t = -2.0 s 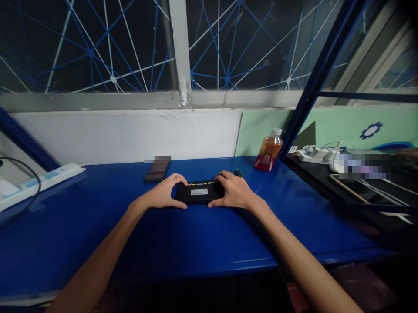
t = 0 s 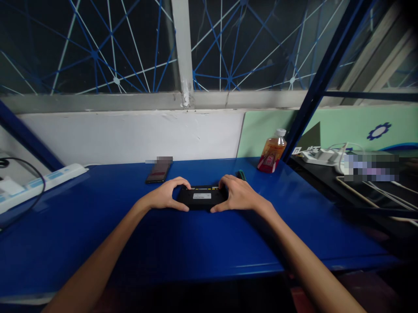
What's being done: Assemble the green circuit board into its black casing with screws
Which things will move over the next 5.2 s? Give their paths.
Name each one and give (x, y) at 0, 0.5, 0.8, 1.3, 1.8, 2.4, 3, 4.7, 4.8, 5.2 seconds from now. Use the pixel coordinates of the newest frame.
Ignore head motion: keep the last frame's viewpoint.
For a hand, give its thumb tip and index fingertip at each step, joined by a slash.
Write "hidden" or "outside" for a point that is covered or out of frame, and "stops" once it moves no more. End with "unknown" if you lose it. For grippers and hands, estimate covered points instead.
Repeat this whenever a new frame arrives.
black casing with white label and circuit board inside: (202, 197) (202, 197) (202, 196) (201, 195) (200, 196) (200, 195) (200, 195) (206, 183) (208, 182) (209, 182)
left hand: (186, 209)/(191, 192) (187, 208)/(193, 191) (187, 208)/(196, 190) (185, 208)/(194, 183) (185, 208)/(193, 184) (184, 208)/(193, 186) (184, 208)/(194, 185) (183, 175)/(188, 181) (186, 179)/(191, 180) (189, 179)/(188, 183)
right hand: (213, 213)/(221, 190) (213, 210)/(220, 189) (213, 208)/(218, 186) (212, 208)/(215, 185) stops

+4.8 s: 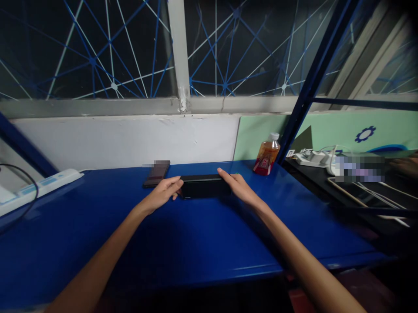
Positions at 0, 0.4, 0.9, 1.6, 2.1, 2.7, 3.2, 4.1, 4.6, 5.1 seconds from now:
black casing with white label and circuit board inside: (205, 186) (207, 185) (205, 184) (200, 184) (197, 186) (198, 187) (198, 185) (198, 186) (198, 186) (195, 193)
left hand: (184, 183)/(188, 184) (186, 183)/(185, 187) (186, 179)/(189, 177) (183, 174)/(184, 164) (182, 174)/(182, 166) (182, 175)/(180, 168) (179, 175)/(179, 168) (181, 176)/(181, 168) (182, 175)/(181, 164) (180, 175)/(181, 165)
right hand: (221, 172)/(226, 188) (223, 169)/(227, 186) (212, 181)/(215, 185) (205, 196)/(207, 183) (203, 198)/(198, 179) (204, 198)/(198, 180) (203, 199)/(200, 181) (201, 197)/(200, 183) stops

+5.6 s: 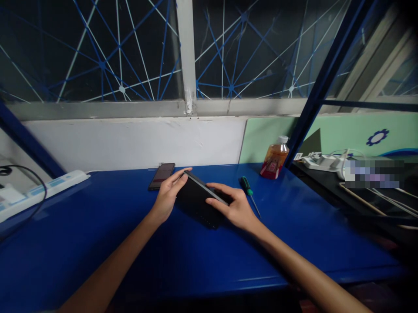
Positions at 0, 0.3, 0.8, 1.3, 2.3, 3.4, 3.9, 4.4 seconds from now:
black casing with white label and circuit board inside: (203, 199) (201, 199) (208, 193) (205, 186) (196, 194) (198, 201) (200, 202) (198, 204)
left hand: (187, 175)/(191, 169) (186, 175)/(192, 169) (191, 179)/(189, 170) (194, 177)/(197, 175) (179, 200)/(186, 178) (182, 215)/(185, 194) stops
right hand: (209, 201)/(206, 186) (210, 199)/(207, 185) (216, 190)/(213, 180) (216, 195)/(212, 179) (209, 206)/(202, 195) (207, 211)/(210, 198) (211, 215)/(216, 196) (211, 219)/(213, 193)

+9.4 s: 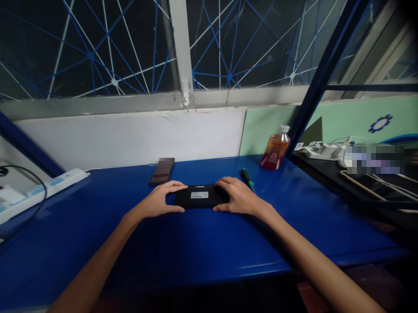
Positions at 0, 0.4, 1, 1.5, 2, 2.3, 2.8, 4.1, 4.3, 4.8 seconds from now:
left hand: (182, 209)/(189, 188) (182, 209)/(189, 190) (182, 208)/(189, 189) (181, 207)/(184, 190) stops
right hand: (214, 210)/(214, 187) (215, 210)/(214, 188) (215, 208)/(215, 189) (215, 210)/(219, 189) (219, 215)/(221, 192) stops

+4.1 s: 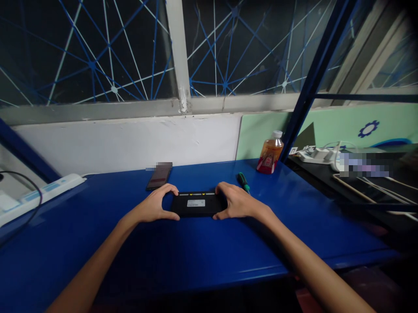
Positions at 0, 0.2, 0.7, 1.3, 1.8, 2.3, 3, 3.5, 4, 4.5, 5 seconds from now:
screwdriver with green and black handle: (246, 187) (246, 187) (246, 187) (246, 187) (246, 187) (246, 187) (246, 187) (243, 176) (234, 177) stops
left hand: (178, 216)/(179, 196) (177, 217)/(178, 198) (178, 216)/(179, 197) (179, 214)/(182, 196) (180, 213)/(184, 189) (181, 213)/(187, 190) (202, 217)/(204, 191) (221, 217)/(217, 191) (221, 214)/(219, 193) (220, 208)/(220, 202) (218, 203)/(218, 203)
right hand: (216, 220)/(218, 196) (217, 221)/(218, 197) (217, 220)/(218, 196) (216, 214)/(215, 193) (216, 214)/(213, 192) (213, 217)/(212, 193) (236, 173)/(247, 172) (241, 163)/(241, 165) (233, 168)/(234, 165) (237, 162)/(240, 166) (236, 163)/(239, 165)

